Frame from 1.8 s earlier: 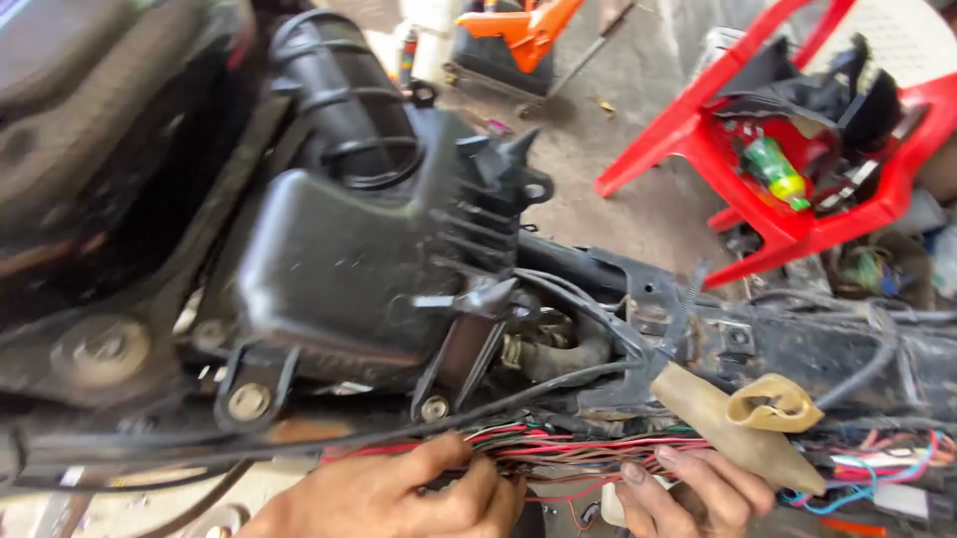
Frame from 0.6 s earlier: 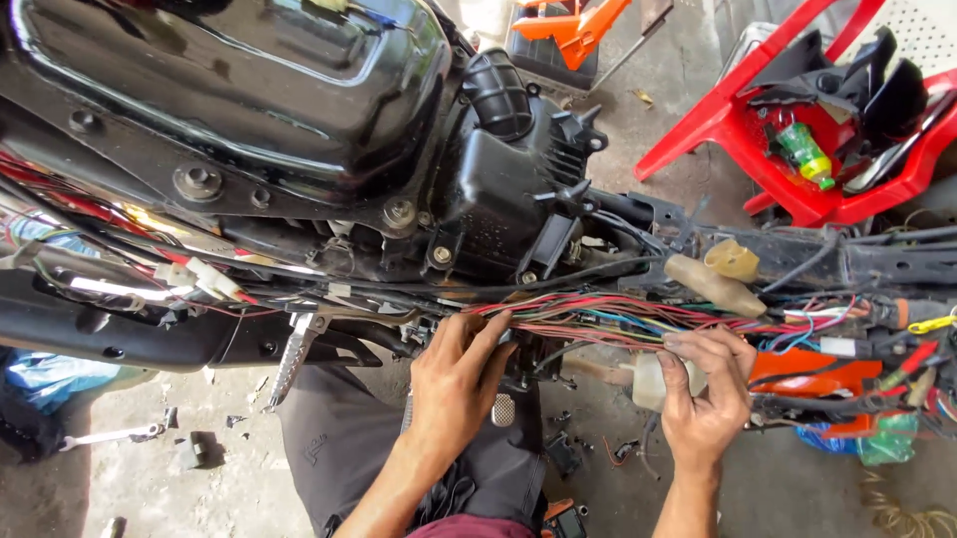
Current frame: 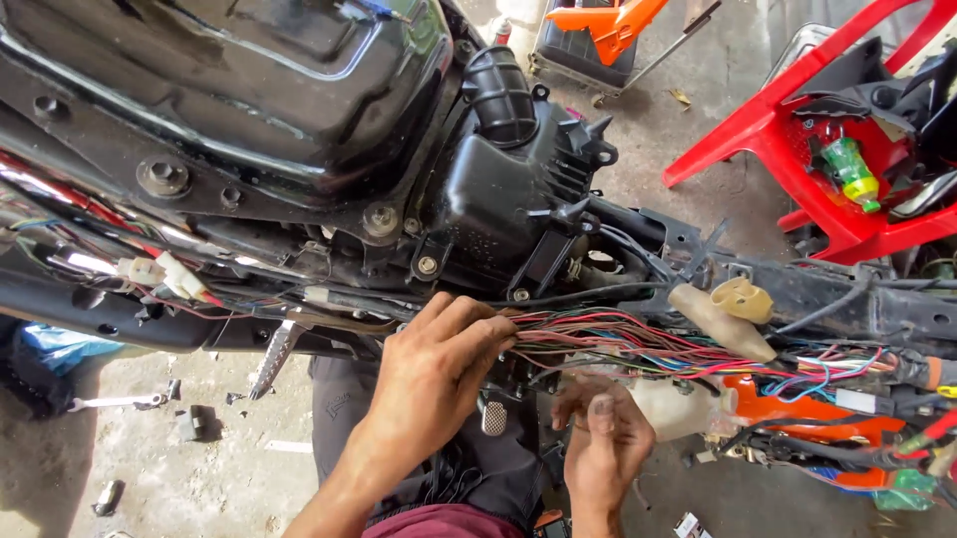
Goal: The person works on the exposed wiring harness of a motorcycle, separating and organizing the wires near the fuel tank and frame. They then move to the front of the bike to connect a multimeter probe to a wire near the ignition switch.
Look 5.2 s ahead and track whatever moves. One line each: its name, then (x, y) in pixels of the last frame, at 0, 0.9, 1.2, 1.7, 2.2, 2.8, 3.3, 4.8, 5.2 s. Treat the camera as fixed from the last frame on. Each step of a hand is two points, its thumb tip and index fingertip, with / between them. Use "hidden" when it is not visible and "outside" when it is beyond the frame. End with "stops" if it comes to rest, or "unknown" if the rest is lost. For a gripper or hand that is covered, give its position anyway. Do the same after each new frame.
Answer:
multicolored wiring harness bundle: (591, 332) (562, 344) (542, 346) (535, 336) (528, 308) (532, 305) (541, 302) (548, 320) (543, 323)
left hand: (506, 337)/(509, 331) (481, 436)/(504, 414) (456, 405)/(459, 386) (439, 348)/(446, 341) (441, 311)/(449, 311) (398, 337)/(440, 292) (438, 321)/(449, 294) (435, 326)/(445, 304) (432, 331)/(443, 310)
right hand: (601, 397)/(573, 379) (578, 423)/(542, 390) (523, 411)/(528, 406) (546, 384)/(557, 375) (556, 316)/(576, 293) (564, 284)/(560, 297) (506, 335)/(531, 313) (525, 368)/(506, 353) (509, 368)/(498, 360)

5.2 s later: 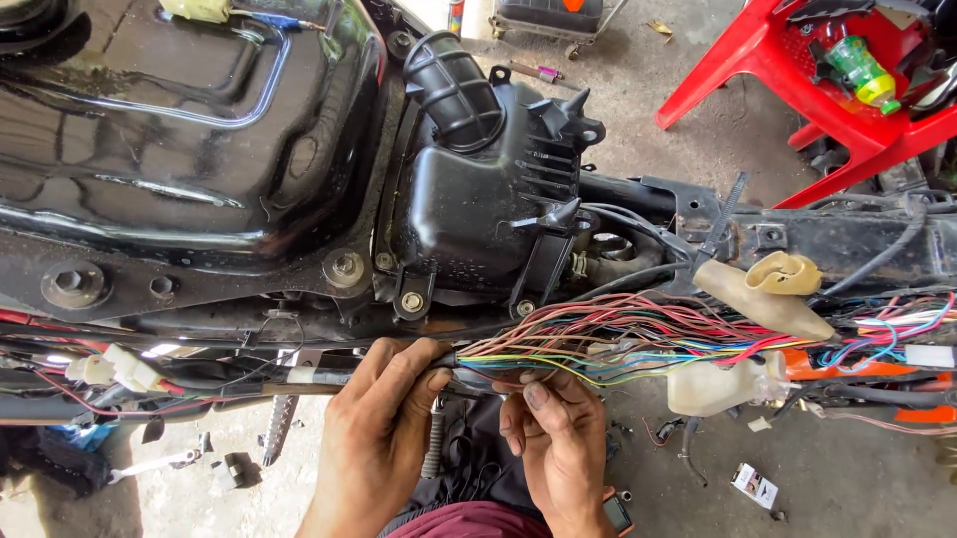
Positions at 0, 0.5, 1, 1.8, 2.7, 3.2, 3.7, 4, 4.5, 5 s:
multicolored wiring harness bundle: (561, 338) (559, 335) (563, 342) (562, 357) (545, 361) (547, 363) (554, 361) stops
left hand: (438, 378)/(445, 349) (436, 372)/(441, 346) (439, 384)/(447, 358) (450, 407)/(447, 383) (454, 412)/(455, 404) (489, 412)/(480, 386) (474, 390)/(486, 396) (469, 381)/(480, 409) (465, 374)/(482, 398) (462, 371)/(477, 396)
right hand: (532, 389)/(518, 382) (525, 372)/(510, 374) (532, 407)/(538, 402) (571, 401)/(590, 389) (518, 410)/(528, 392) (505, 419)/(505, 409) (511, 432)/(517, 430) (508, 431)/(519, 423) (507, 423)/(513, 419) (506, 429)/(506, 421)

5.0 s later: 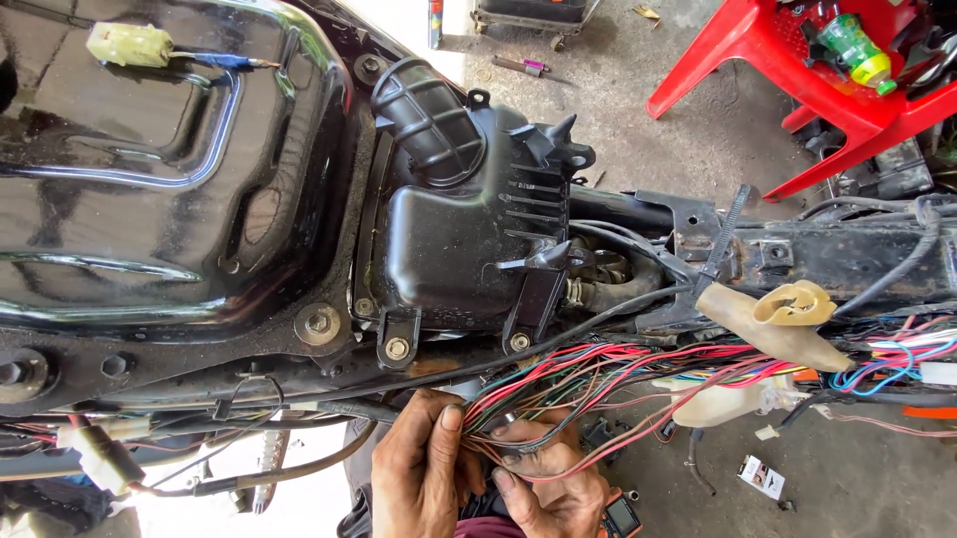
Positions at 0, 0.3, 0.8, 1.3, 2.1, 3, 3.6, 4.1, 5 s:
multicolored wiring harness bundle: (550, 389) (553, 390) (561, 391) (557, 391) (566, 408) (573, 406) (546, 406) (560, 397) (586, 373)
left hand: (452, 411)/(471, 434) (461, 423)/(484, 438) (472, 440)/(484, 441) (453, 419)/(471, 430) (496, 445)/(488, 437) (493, 433)/(488, 435) (476, 489)/(433, 478) (470, 509)/(470, 482) (201, 484)/(130, 477)
right hand: (503, 469)/(503, 459) (506, 473)/(507, 467) (516, 475)/(516, 475) (514, 463)/(518, 462) (522, 480)/(514, 475) (549, 468)/(554, 454) (567, 418)/(552, 400) (552, 403)/(571, 408) (583, 359)/(609, 379)

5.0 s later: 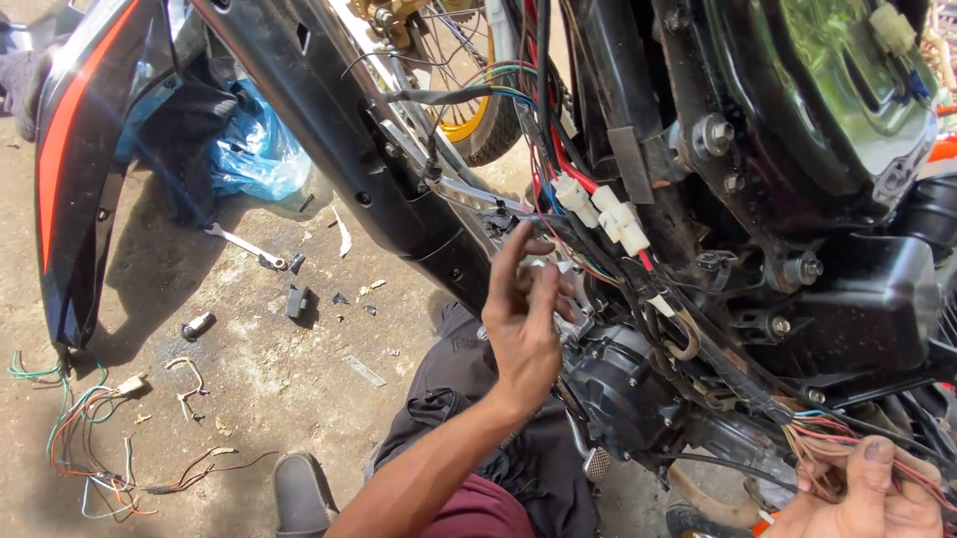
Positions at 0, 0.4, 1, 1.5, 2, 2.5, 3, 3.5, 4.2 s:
multicolored wiring harness bundle: (845, 445) (832, 430) (806, 420) (814, 462) (838, 471) (834, 460) (820, 451) (792, 450) (793, 451)
left hand: (551, 271)/(524, 223) (531, 248)/(518, 220) (522, 234)/(511, 222) (509, 247)/(490, 218) (762, 442)/(757, 407) (756, 405)/(727, 419) (764, 396)/(735, 428) (740, 388)/(723, 416) (737, 389)/(724, 409)
right hand: (871, 433)/(854, 465) (856, 419)/(842, 443) (805, 406)/(806, 422) (809, 462)/(779, 450) (765, 492)/(757, 477) (778, 481)/(794, 477) (775, 451)/(779, 441) (746, 468)/(753, 456) (754, 473)/(759, 451)

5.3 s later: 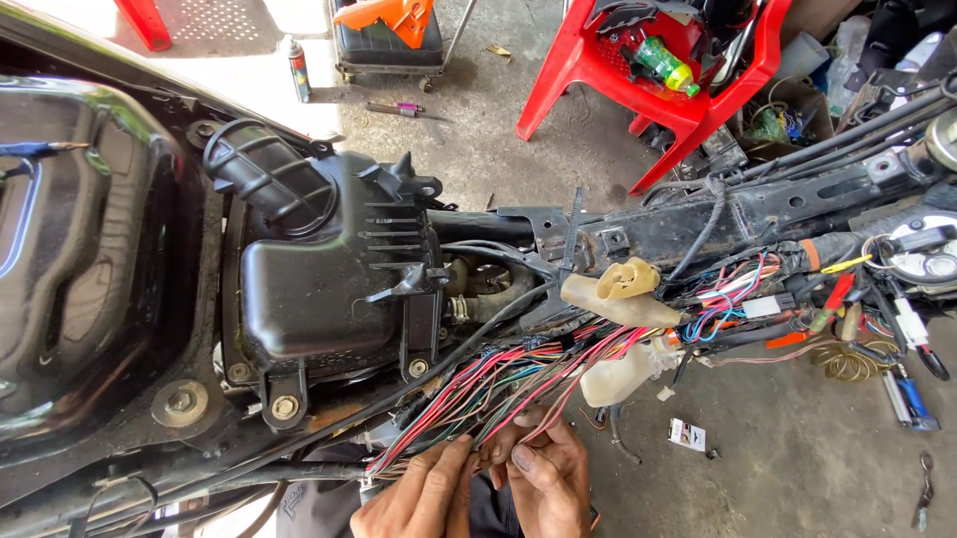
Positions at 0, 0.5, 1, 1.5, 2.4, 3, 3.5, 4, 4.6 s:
multicolored wiring harness bundle: (486, 396) (494, 392) (524, 376) (507, 387) (497, 404) (493, 407) (496, 410) (500, 404) (495, 402)
left hand: (467, 448)/(466, 435) (461, 453)/(456, 436) (489, 389)/(476, 367) (495, 429)/(499, 414) (515, 489)/(504, 464) (520, 484)/(518, 477) (514, 499)/(515, 485) (446, 486)/(453, 456) (405, 436)/(413, 400)
right hand: (521, 446)/(517, 425) (554, 396)/(537, 419) (554, 414)/(532, 402) (564, 410)/(532, 393) (573, 416)/(553, 412) (564, 424)/(547, 384) (565, 421)/(563, 380) (565, 415)/(557, 378) (564, 427)/(553, 401)

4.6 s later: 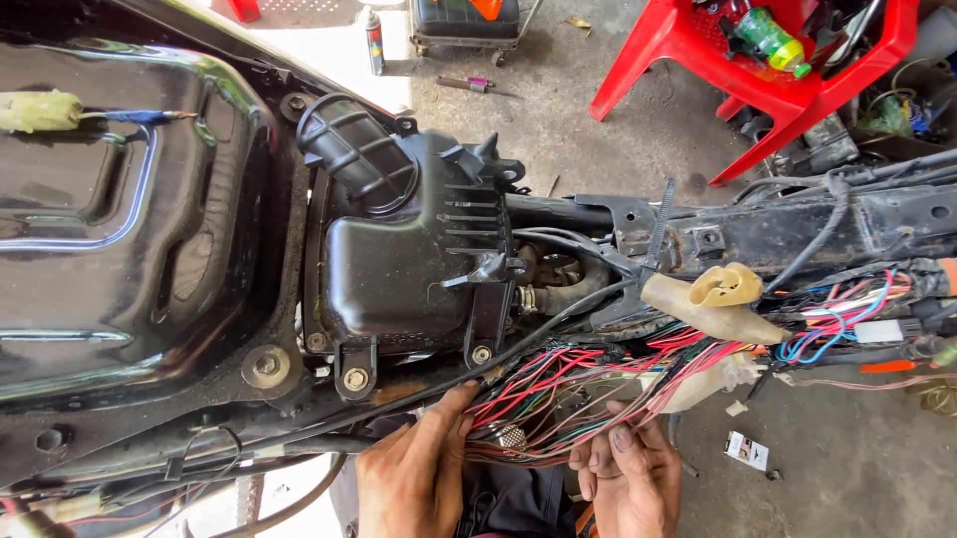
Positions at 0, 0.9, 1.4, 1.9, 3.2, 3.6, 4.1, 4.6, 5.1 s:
multicolored wiring harness bundle: (553, 396) (550, 408) (557, 396) (555, 394) (558, 371) (558, 363) (561, 363) (566, 368) (686, 386)
left hand: (463, 421)/(473, 386) (474, 476)/(483, 452) (515, 396)/(491, 407) (511, 375)/(488, 399) (517, 290)/(469, 306) (506, 287)/(466, 306) (521, 292)/(487, 320) (503, 317)/(476, 348) (637, 416)/(630, 396)
right hand: (623, 431)/(611, 401) (577, 458)/(568, 443) (609, 458)/(585, 459) (576, 449)/(565, 428) (528, 406)/(520, 370) (504, 425)/(488, 403) (513, 427)/(517, 428) (514, 439)/(493, 437) (689, 435)/(675, 409)

